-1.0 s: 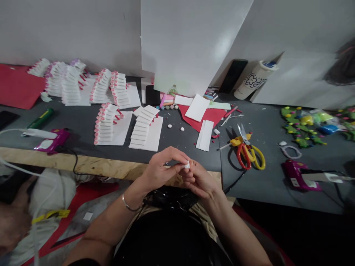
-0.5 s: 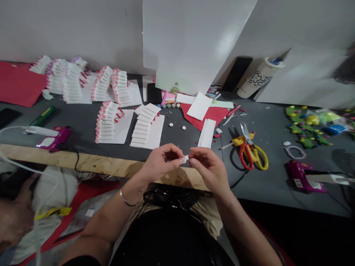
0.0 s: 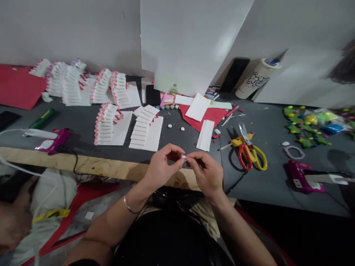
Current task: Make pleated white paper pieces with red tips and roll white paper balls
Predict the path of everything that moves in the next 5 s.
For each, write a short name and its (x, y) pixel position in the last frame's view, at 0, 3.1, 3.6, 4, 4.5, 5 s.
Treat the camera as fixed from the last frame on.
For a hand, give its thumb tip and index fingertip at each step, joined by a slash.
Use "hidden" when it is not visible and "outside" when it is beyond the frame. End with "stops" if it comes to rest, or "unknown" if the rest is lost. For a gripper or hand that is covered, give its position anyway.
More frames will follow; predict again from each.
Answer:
small white paper ball: (184, 157) (170, 151) stops
yellow hot glue gun: (239, 143) (243, 140) (221, 160) (198, 175) (194, 179) (197, 179)
left hand: (185, 160)/(184, 157) (171, 152)/(167, 153) (175, 153)/(170, 154) (171, 152)/(168, 153) (173, 153)/(170, 155) (173, 154)/(170, 155)
right hand: (188, 157)/(186, 160) (241, 148)/(245, 142) (208, 171)/(208, 163) (190, 185)/(185, 178) (181, 188)/(185, 187) (181, 187)/(187, 187)

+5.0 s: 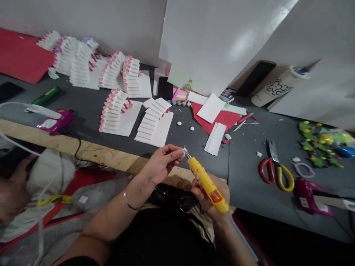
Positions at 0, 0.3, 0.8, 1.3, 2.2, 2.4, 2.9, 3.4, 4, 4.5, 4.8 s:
small white paper ball: (184, 151) (182, 152) (182, 150) (184, 155) (190, 161) (190, 161) (189, 159) (188, 157) (186, 154) (186, 154) (190, 157)
yellow hot glue gun: (207, 183) (208, 183) (234, 165) (236, 166) (240, 166) stops
left hand: (186, 153)/(180, 154) (185, 153)/(178, 153) (182, 151)/(177, 151) (185, 157)/(183, 156) (187, 163)/(190, 164) (187, 164)/(191, 165) (188, 161)/(187, 161) (190, 156)/(184, 155) (189, 155)/(182, 154) (187, 152)/(182, 153) (190, 155)/(187, 155)
right hand: (188, 189)/(193, 189) (189, 189)/(195, 189) (216, 169)/(230, 174) (235, 166)/(237, 160) (192, 161)/(190, 161) (193, 161)/(191, 163) (193, 160)/(192, 164) (191, 162)/(187, 159) (191, 164)/(185, 154) (197, 164)/(199, 163) (190, 161)/(204, 146)

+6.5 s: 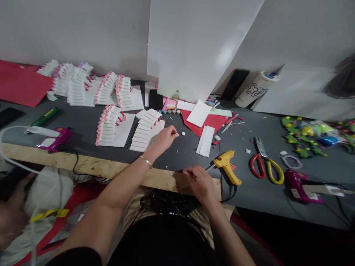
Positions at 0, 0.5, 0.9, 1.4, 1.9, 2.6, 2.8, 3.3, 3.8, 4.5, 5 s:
small white paper ball: (183, 134) (183, 134) (183, 134) (183, 134) (183, 134) (183, 134) (175, 129) (177, 127) stops
white paper strip: (206, 140) (206, 140) (206, 140) (206, 140) (206, 140) (206, 140) (206, 140) (201, 143) (214, 118) (168, 156) (180, 155)
left hand: (176, 135)/(176, 135) (174, 127)/(172, 132) (185, 166)/(187, 157) (176, 163)/(179, 164) (164, 157)/(161, 167) (174, 167)/(177, 167) (177, 170)/(172, 174) (177, 170)/(169, 177) (176, 168)/(175, 169) (170, 151)/(168, 150) (179, 156)/(180, 150)
right hand: (186, 170)/(183, 174) (185, 167)/(183, 170) (183, 170)/(179, 162) (182, 174)/(177, 165) (179, 155)/(181, 158) (184, 129)/(180, 128) (181, 127)/(177, 124) (204, 136)/(210, 138) (216, 117)/(221, 114) (199, 156)/(201, 144) (211, 161)/(191, 155)

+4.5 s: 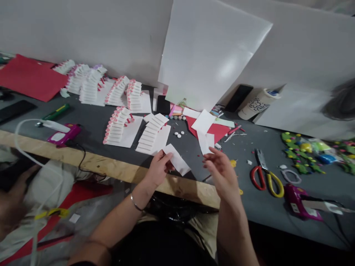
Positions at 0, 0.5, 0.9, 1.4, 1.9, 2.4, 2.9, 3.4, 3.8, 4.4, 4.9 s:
white paper strip: (176, 160) (187, 159) (187, 159) (187, 159) (188, 162) (189, 156) (181, 166) (187, 166) (186, 166) (180, 165) (179, 164)
left hand: (177, 155)/(174, 154) (186, 160)/(187, 154) (188, 163)/(186, 167) (180, 139)/(180, 141) (184, 149)/(191, 150) (183, 153)/(183, 153) (171, 167)/(172, 167) (175, 169)/(174, 170) (175, 169)/(175, 169) (166, 164)/(164, 167) (165, 161)/(161, 165)
right hand: (206, 162)/(208, 151) (217, 167)/(197, 161) (199, 177)/(184, 164) (195, 150)/(192, 149) (191, 156)/(193, 154) (189, 158)/(189, 155) (191, 173)/(187, 169) (227, 171)/(233, 163) (196, 172)/(194, 164) (190, 168)/(189, 171) (192, 165)/(194, 171)

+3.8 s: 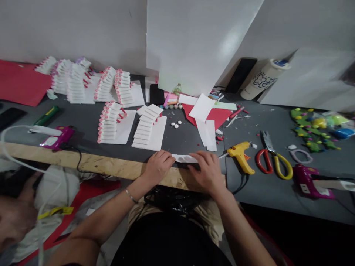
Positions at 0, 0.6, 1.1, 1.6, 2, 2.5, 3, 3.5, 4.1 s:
white paper strip: (183, 158) (177, 158) (176, 157) (176, 158) (174, 157) (174, 157) (172, 159) (178, 160) (178, 159)
left hand: (173, 162)/(173, 162) (164, 158)/(163, 161) (162, 155)/(158, 159) (160, 155)/(162, 151) (188, 177)/(188, 161) (185, 178)/(186, 161) (166, 174)/(160, 158) (173, 161)/(174, 159) (174, 158)/(172, 159)
right hand: (195, 163)/(193, 155) (189, 160)/(188, 163) (190, 156)/(194, 162) (193, 156)/(194, 156) (193, 157)/(194, 155) (187, 171)/(182, 161) (184, 175)/(182, 161) (188, 171)/(184, 159) (184, 161)/(182, 159)

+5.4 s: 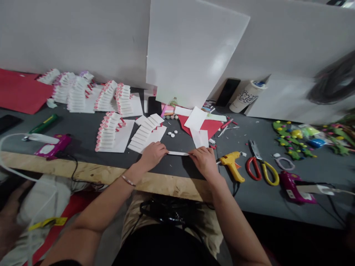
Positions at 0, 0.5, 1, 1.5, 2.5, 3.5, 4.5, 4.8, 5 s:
left hand: (166, 153)/(166, 154) (166, 153)/(165, 155) (166, 153)/(164, 155) (165, 154)/(164, 156) (174, 160)/(174, 160) (175, 162)/(177, 156) (172, 153)/(171, 155) (171, 151)/(170, 153) (170, 150)/(171, 151)
right hand: (190, 154)/(188, 155) (191, 154)/(190, 156) (193, 154)/(194, 156) (193, 154)/(195, 157) (195, 154)/(196, 149) (191, 165)/(185, 156) (190, 154)/(190, 157) (191, 152)/(192, 154) (191, 152)/(192, 153)

